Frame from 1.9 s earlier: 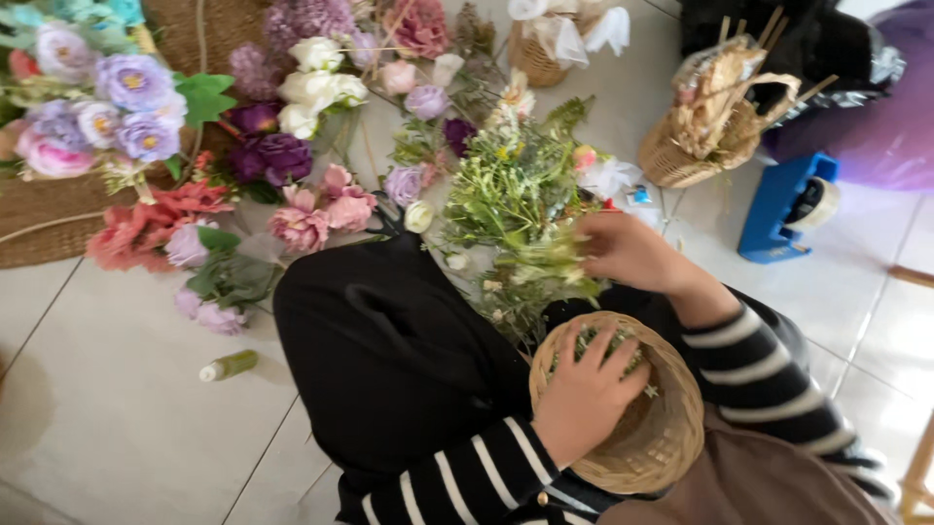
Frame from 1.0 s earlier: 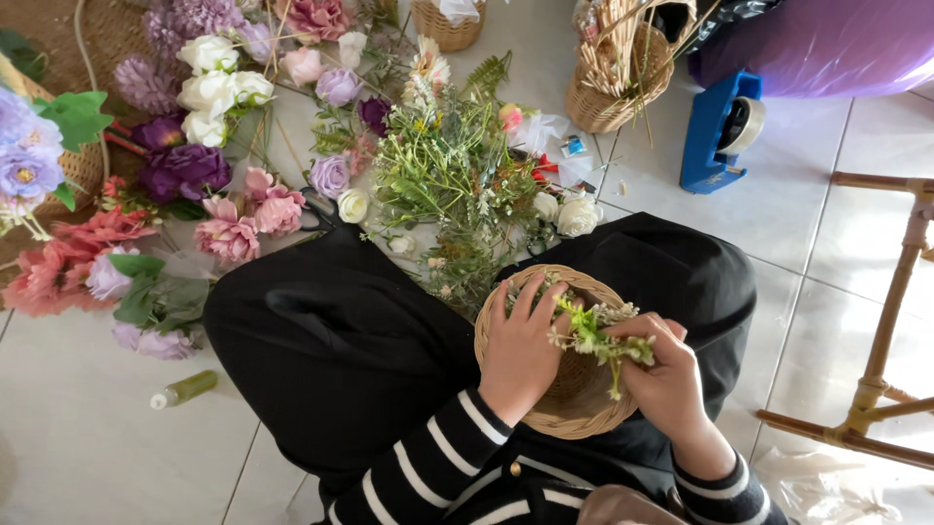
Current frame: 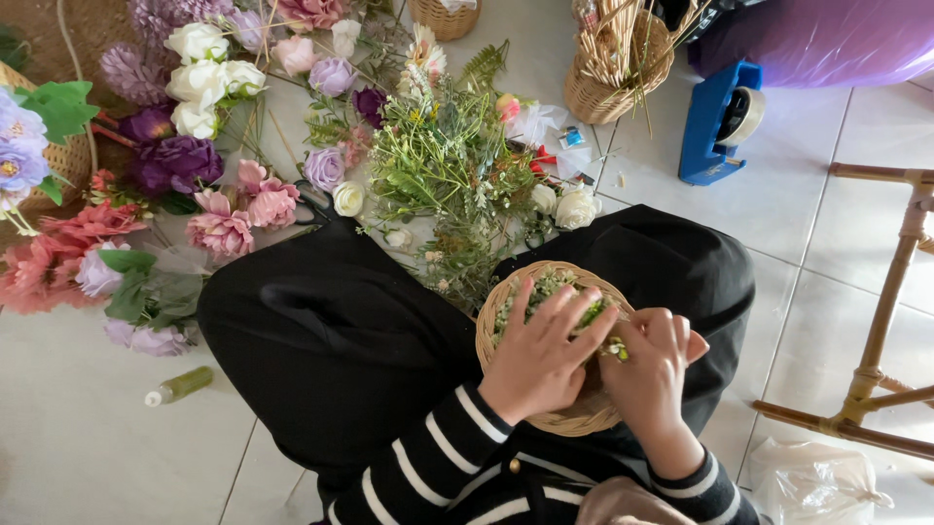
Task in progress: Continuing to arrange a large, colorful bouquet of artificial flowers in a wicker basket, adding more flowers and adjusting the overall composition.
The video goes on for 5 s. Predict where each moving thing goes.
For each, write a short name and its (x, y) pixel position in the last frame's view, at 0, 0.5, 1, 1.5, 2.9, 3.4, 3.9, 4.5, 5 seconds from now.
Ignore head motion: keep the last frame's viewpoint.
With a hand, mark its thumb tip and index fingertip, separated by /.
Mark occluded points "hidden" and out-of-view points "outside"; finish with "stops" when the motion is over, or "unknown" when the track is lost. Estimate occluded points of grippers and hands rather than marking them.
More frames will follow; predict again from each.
bright green sprig with tiny white flowers: (598, 318) (608, 331) hidden hidden (616, 329) hidden hidden hidden hidden
bunch of sprigs with yellow leaves and cream blossoms: hidden hidden hidden hidden (682, 356) (626, 337) (604, 340) (629, 299) (637, 294)
pale green sprig with thin stems: hidden hidden hidden hidden hidden hidden (591, 292) (564, 321) (566, 348)
left hand: (577, 367)/(621, 316) (600, 351)/(620, 306) (601, 348)/(616, 317) (601, 349)/(615, 318) (585, 340)/(606, 289) (529, 311)/(567, 266) (589, 293)/(594, 278) (554, 355)/(544, 346) (542, 369)/(536, 372)
right hand: (612, 353)/(618, 350) (632, 354)/(629, 326) (458, 263)/(478, 233) (465, 287)/(457, 256) (673, 365)/(644, 343) (617, 384)/(593, 362) (609, 367)/(594, 337) (637, 334)/(630, 291) (642, 328)/(638, 287)

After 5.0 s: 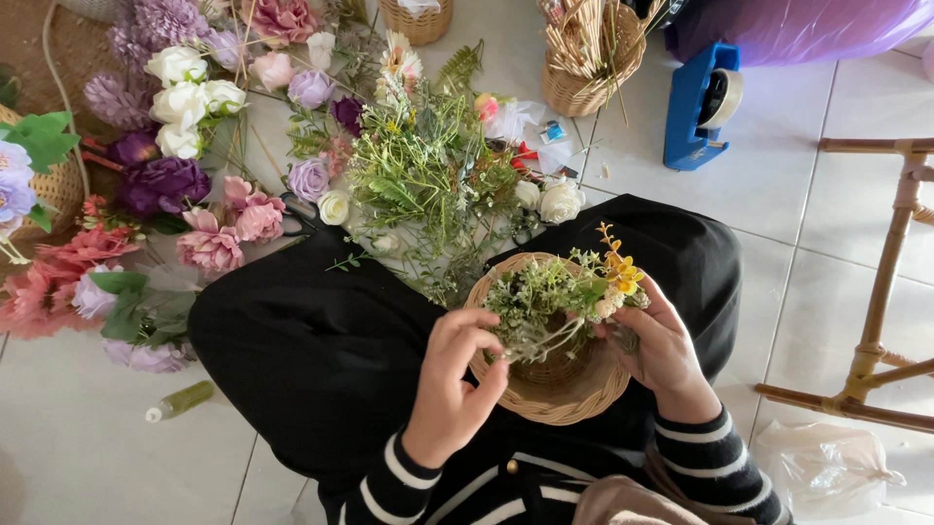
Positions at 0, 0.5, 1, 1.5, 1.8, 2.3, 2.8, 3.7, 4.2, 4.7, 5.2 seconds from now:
bunch of sprigs with yellow leaves and cream blossoms: (610, 284) (610, 284) (613, 284) (618, 278) (616, 278) (617, 267) (598, 298) (569, 340) (553, 363) (540, 336) hidden
pale green sprig with thin stems: (531, 343) (561, 361) (564, 353) (567, 345) (551, 339) (529, 330) (513, 324) (522, 363) hidden hidden hidden
left hand: (506, 365)/(503, 368) (547, 397)/(549, 395) (597, 401)/(571, 371) (561, 375)/(542, 375) (535, 374)/(541, 383) (550, 407)/(548, 398) (540, 390)/(535, 395) (531, 388)/(517, 353) (513, 349)/(516, 368) (520, 356)/(526, 351) (524, 371)/(554, 364)
right hand: (617, 318)/(611, 277) (615, 316)/(611, 276) (615, 316)/(611, 282) (620, 311)/(617, 273) (621, 309)/(622, 268) (623, 303)/(620, 269) (603, 334)/(597, 294) (559, 366)/(555, 371) (593, 381)/(565, 366) (547, 368)/(550, 356) (557, 384)/(553, 384)

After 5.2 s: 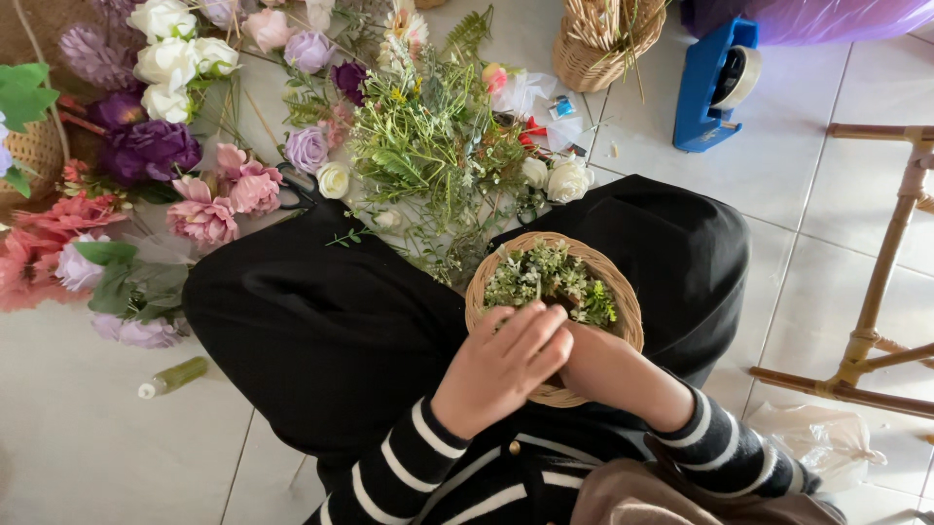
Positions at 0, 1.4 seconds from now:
left hand: (536, 351)/(568, 345) (549, 377)/(534, 386)
right hand: (561, 365)/(557, 365) (585, 372)/(556, 345)

